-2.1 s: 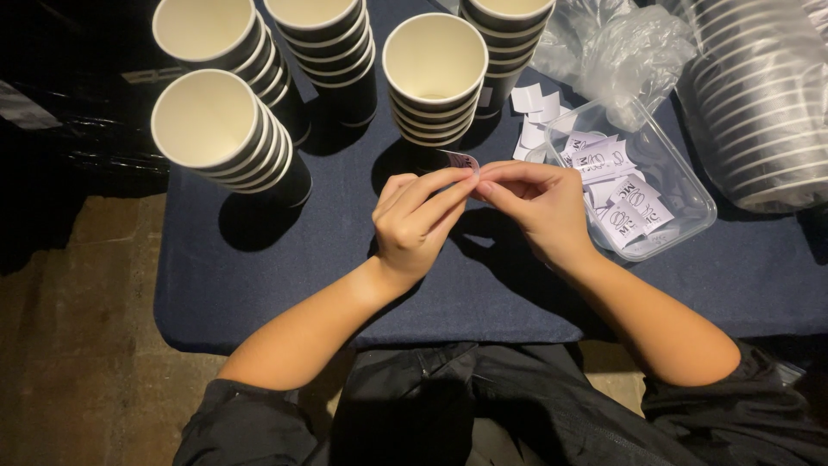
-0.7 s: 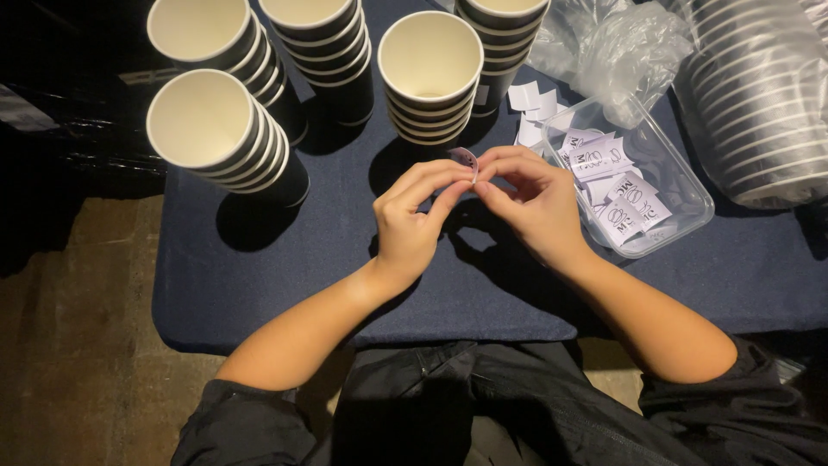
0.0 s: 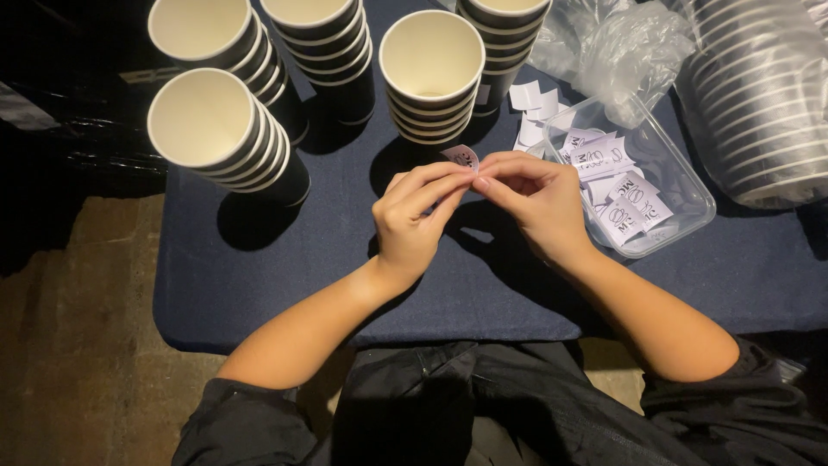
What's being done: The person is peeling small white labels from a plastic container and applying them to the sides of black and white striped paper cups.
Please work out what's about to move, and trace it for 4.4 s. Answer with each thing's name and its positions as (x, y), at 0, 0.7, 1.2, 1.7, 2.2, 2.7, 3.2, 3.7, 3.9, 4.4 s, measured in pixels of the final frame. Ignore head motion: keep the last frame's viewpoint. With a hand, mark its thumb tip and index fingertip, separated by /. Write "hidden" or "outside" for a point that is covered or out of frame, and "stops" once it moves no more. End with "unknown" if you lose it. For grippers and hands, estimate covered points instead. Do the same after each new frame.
white MC logo label: (462, 158) (463, 159) (462, 158) (461, 159) (462, 160) (466, 161) (468, 158) (487, 177) (495, 162) (494, 158)
white label backing paper: hidden hidden hidden hidden hidden hidden (560, 121) (562, 84) stops
left hand: (465, 180)/(474, 175) (465, 181)/(474, 178) (465, 178)/(473, 176) (463, 181)/(473, 178) (463, 180)/(474, 177) (472, 181)/(473, 178) (450, 168)/(454, 170) (478, 194)/(483, 190) (468, 191)/(468, 177) (461, 163)/(404, 99)
right hand: (472, 182)/(474, 176) (471, 183)/(475, 176) (473, 181)/(474, 176) (474, 180)/(475, 173) (476, 181)/(475, 173) (477, 182)/(478, 172) (571, 107)/(569, 112) (496, 176)/(498, 174) (507, 166)/(510, 158) (496, 160)/(500, 164)

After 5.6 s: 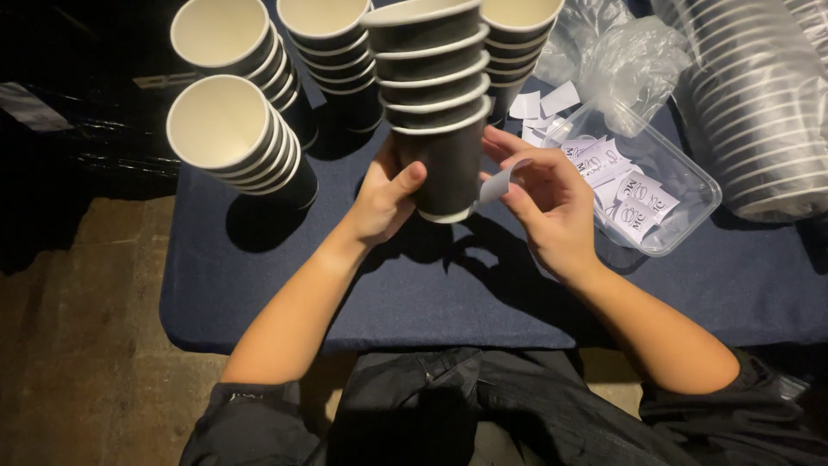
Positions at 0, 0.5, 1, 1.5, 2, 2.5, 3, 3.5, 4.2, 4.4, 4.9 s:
stack of black paper cups: (431, 75) (420, 61) (446, 70) (451, 91) (451, 92) (452, 94) (454, 99) (418, 84) (424, 85) (421, 82) (406, 86)
single black paper cup: (442, 168) (432, 166) (457, 160) (457, 182) (457, 182) (457, 185) (459, 191) (451, 176) (451, 185) (450, 183) (439, 170)
white MC logo label: (498, 184) (467, 248) (496, 182) (477, 186) (474, 187) (476, 188) (479, 190) (466, 180) (458, 189) (458, 186) (462, 168)
left hand: (428, 162)/(428, 111) (418, 160)/(432, 124) (424, 142)/(450, 117) (430, 147)/(460, 129) (430, 150)/(458, 127) (433, 153)/(457, 127) (438, 163)/(451, 130) (414, 154)/(451, 137) (407, 149)/(450, 133) (405, 149)/(448, 131) (416, 154)/(424, 135)
right hand: (499, 186)/(504, 169) (475, 247)/(468, 227) (503, 179)/(511, 184) (481, 180)/(492, 183) (477, 184)/(491, 181) (478, 181)/(491, 179) (469, 190)/(499, 182) (430, 225)/(459, 158) (432, 227)/(486, 155) (433, 227)/(507, 135) (430, 222)/(437, 173)

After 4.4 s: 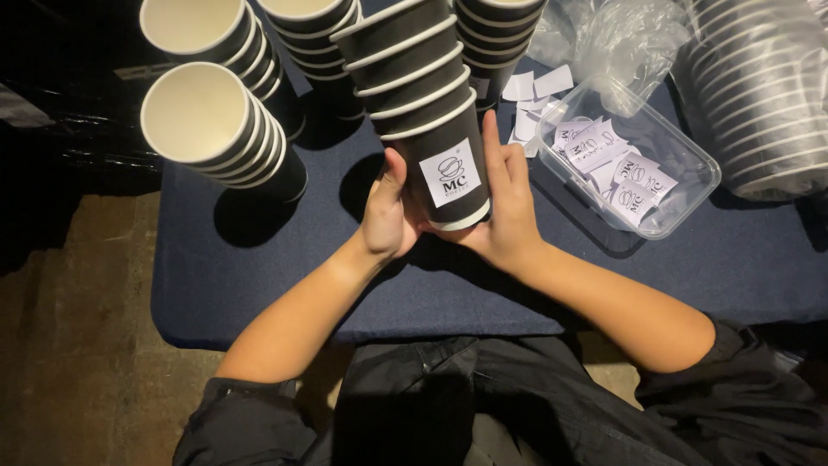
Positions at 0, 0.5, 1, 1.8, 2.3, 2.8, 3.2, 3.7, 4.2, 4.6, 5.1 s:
stack of black paper cups: (408, 65) (392, 69) (388, 72) (372, 63) (402, 67) (487, 104) (592, 123) (329, 144) (387, 155) (414, 147) (431, 106)
single black paper cup: (441, 171) (430, 158) (429, 161) (408, 168) (422, 172) (439, 176) (445, 169) (463, 170) (458, 171) (424, 96) (434, 53)
white MC logo label: (450, 173) (454, 154) (451, 157) (412, 168) (430, 175) hidden hidden hidden hidden hidden hidden
left hand: (393, 136)/(438, 116) (405, 141)/(413, 121) (396, 149)/(408, 120) (358, 152)/(432, 115) (390, 152)/(408, 114) (478, 201)/(417, 94) (466, 227)/(463, 128) (414, 193)/(352, 115) (425, 206)/(391, 132) (448, 168)/(373, 75) (440, 142)/(406, 85)
right hand: (426, 217)/(499, 119) (422, 211)/(428, 160) (420, 221)/(422, 166) (463, 215)/(454, 160) (442, 230)/(440, 163) (490, 199)/(530, 107) (542, 186)/(559, 134) (446, 220)/(471, 118) (437, 214)/(463, 113) (446, 181)/(450, 123) (589, 161)/(602, 156)

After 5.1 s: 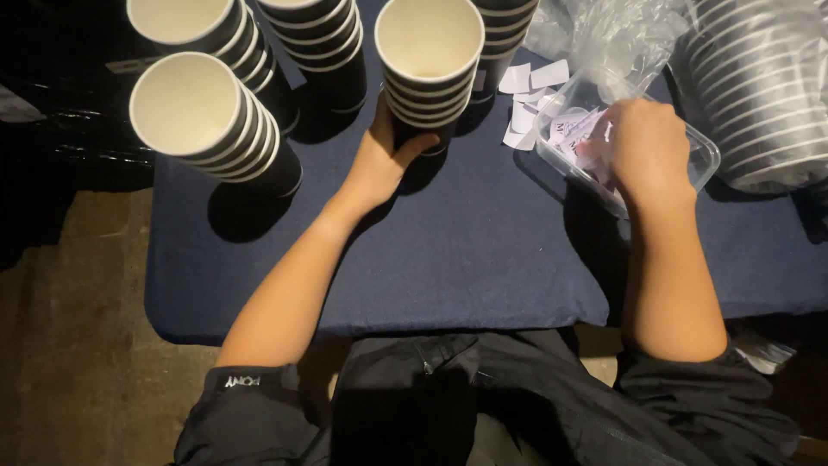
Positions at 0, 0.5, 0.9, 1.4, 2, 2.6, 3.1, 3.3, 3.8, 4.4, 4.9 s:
stack of black paper cups: (427, 98) (423, 120) (429, 130) (420, 118) (435, 107) (431, 97) stops
single black paper cup: (430, 44) (425, 62) (431, 74) (422, 63) (439, 54) (432, 37) stops
white MC logo label: hidden (596, 141) (628, 99) (545, 127) (467, 184) (484, 160) (487, 178) (485, 182) (461, 149) (455, 140) (454, 140)
left hand: (437, 134)/(402, 76) (449, 158)/(393, 87) (448, 181)/(424, 103) (438, 170)/(399, 88) (453, 153)/(385, 80) (438, 136)/(403, 75) (462, 167)/(474, 155) (469, 186)/(477, 186) (454, 169)/(453, 157) (456, 170)/(464, 168) (456, 170)/(464, 168)
right hand: (586, 154)/(599, 149) (632, 145)/(601, 128) (645, 105)/(635, 91) (568, 137)/(541, 112) (468, 175)/(460, 166) (489, 152)/(473, 147) (478, 160)/(468, 153) (475, 160)/(463, 147) (463, 175)/(462, 171) (471, 172)/(472, 165) (470, 173)/(470, 163)

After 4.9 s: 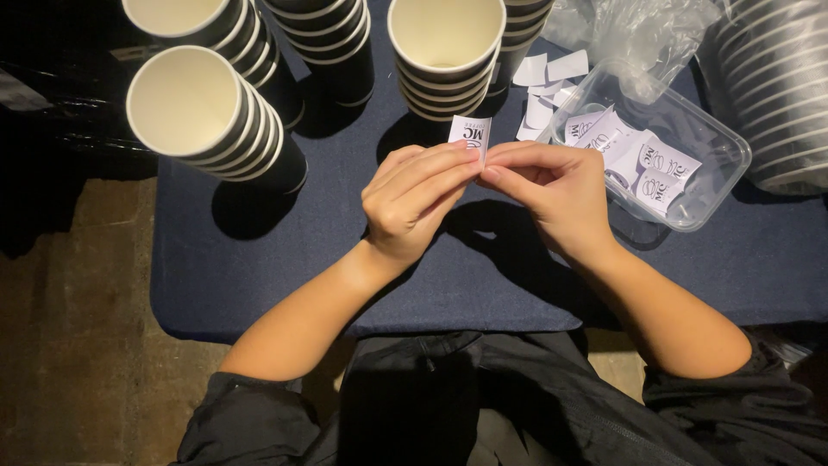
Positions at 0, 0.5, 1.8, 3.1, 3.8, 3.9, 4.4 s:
white MC logo label: (470, 136) (468, 135) (467, 133) (468, 133) (475, 139) (490, 144) (490, 182)
left hand: (472, 169)/(481, 168) (473, 171)/(482, 170) (471, 169)/(480, 166) (472, 168)/(483, 163) (479, 165)/(477, 166) (463, 157)/(462, 163) (448, 162)/(467, 163)
right hand: (485, 170)/(485, 160) (485, 172)/(485, 163) (485, 168)/(485, 161) (485, 168)/(485, 161) (497, 157)/(502, 155) (544, 139)/(531, 133) (540, 119)/(532, 115)

